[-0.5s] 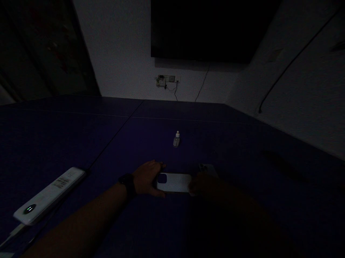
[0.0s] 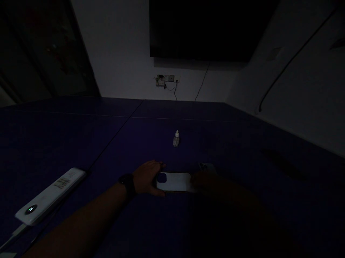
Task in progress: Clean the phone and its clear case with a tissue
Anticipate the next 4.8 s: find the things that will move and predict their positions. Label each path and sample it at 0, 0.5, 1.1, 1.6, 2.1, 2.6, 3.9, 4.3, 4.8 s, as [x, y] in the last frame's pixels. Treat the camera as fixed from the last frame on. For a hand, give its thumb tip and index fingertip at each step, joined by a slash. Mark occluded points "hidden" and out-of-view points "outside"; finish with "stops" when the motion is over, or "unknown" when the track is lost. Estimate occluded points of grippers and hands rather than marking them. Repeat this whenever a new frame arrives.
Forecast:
white tissue: [191, 186] [189, 186] [178, 184] [180, 186] [171, 187] [163, 186] [184, 188] [170, 190] [186, 190]
left hand: [165, 199]/[166, 169] [164, 198]/[167, 168] [165, 199]/[166, 169] [163, 201]/[163, 176] stops
right hand: [197, 188]/[190, 189] [191, 188]/[187, 192] [188, 187]/[179, 189] [187, 188]/[178, 191] [178, 187]/[170, 192] [169, 189]/[161, 192] [189, 186]/[181, 190] [176, 192]/[169, 192] [188, 188]/[186, 189]

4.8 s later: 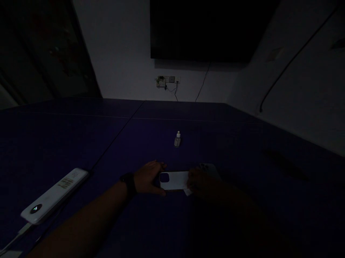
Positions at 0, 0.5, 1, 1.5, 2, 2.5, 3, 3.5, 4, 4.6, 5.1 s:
white tissue: [188, 190] [175, 190] [169, 190] [178, 190] [191, 190] [170, 191] [180, 180] [188, 172] [175, 173] [172, 172] [182, 170]
right hand: [190, 188]/[188, 189] [178, 187]/[176, 190] [171, 188]/[171, 194] [181, 187]/[178, 192] [192, 186]/[190, 191] [173, 189]/[172, 195] [195, 183]/[195, 186] [194, 172]/[192, 177] [176, 172]/[175, 174] [176, 171]/[174, 172] [185, 170]/[184, 173]

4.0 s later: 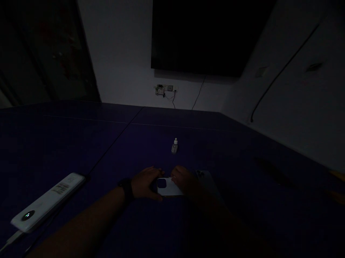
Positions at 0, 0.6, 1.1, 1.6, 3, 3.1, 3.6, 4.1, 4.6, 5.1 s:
white tissue: [171, 179] [169, 178] [178, 177] [184, 173] hidden hidden [173, 182] [171, 180] [169, 181] [163, 187]
left hand: [163, 206]/[164, 180] [164, 205]/[164, 180] [163, 206]/[163, 181] [162, 199]/[163, 175] [163, 196]/[165, 177] stops
right hand: [173, 178]/[172, 180] [173, 177]/[171, 179] [182, 177]/[181, 179] [187, 174]/[184, 176] [185, 182]/[184, 186] [181, 182]/[178, 185] [179, 183]/[175, 185] [178, 182]/[173, 183] [181, 185]/[170, 187] [174, 190]/[163, 190]

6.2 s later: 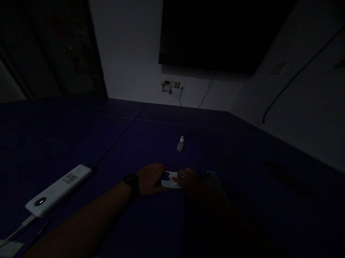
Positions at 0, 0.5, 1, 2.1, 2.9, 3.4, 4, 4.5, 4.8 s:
clear phone case: [177, 180] [178, 181] [178, 181] [177, 177] [180, 187] [181, 185] [184, 188] stops
white tissue: [174, 178] [194, 178] [175, 175] [179, 172] [184, 184] [185, 184] [185, 187] [185, 184] [187, 184]
left hand: [167, 192]/[168, 173] [166, 192]/[168, 174] [167, 194]/[168, 175] [164, 190]/[166, 171] [177, 233]/[179, 190] [165, 227]/[191, 170] [179, 230]/[189, 173] [175, 231]/[190, 175] [175, 231]/[191, 174]
right hand: [182, 182]/[173, 182] [196, 178]/[196, 180] [177, 178]/[174, 179] [182, 175]/[180, 180] [190, 185]/[187, 187] [189, 182]/[183, 181] [188, 188]/[182, 183] [186, 186]/[182, 186] [187, 184]/[182, 184]

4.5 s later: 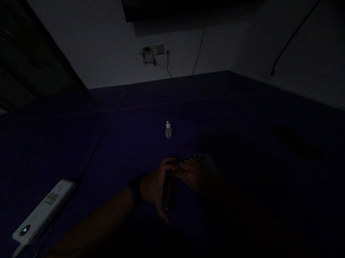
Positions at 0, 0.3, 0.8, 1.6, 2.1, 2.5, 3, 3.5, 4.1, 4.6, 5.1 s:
white tissue: [177, 173] [179, 174] [179, 170] [178, 173] [176, 183] [173, 195] [174, 193] [174, 190] [177, 180] [174, 182] [174, 184]
left hand: [165, 232]/[176, 169] [164, 234]/[177, 170] [161, 233]/[177, 171] [160, 232]/[176, 170] [159, 232]/[177, 171] [159, 230]/[176, 171] [160, 229]/[177, 170] [161, 228]/[177, 170] [158, 229]/[176, 170] stops
right hand: [178, 176]/[174, 176] [179, 174]/[174, 174] [180, 172]/[176, 171] [179, 173]/[175, 175] [179, 185]/[176, 187] [174, 194]/[172, 196] [174, 191]/[173, 192] [175, 188]/[173, 189] [176, 182]/[174, 181] [177, 184]/[174, 182] [175, 186]/[174, 187]

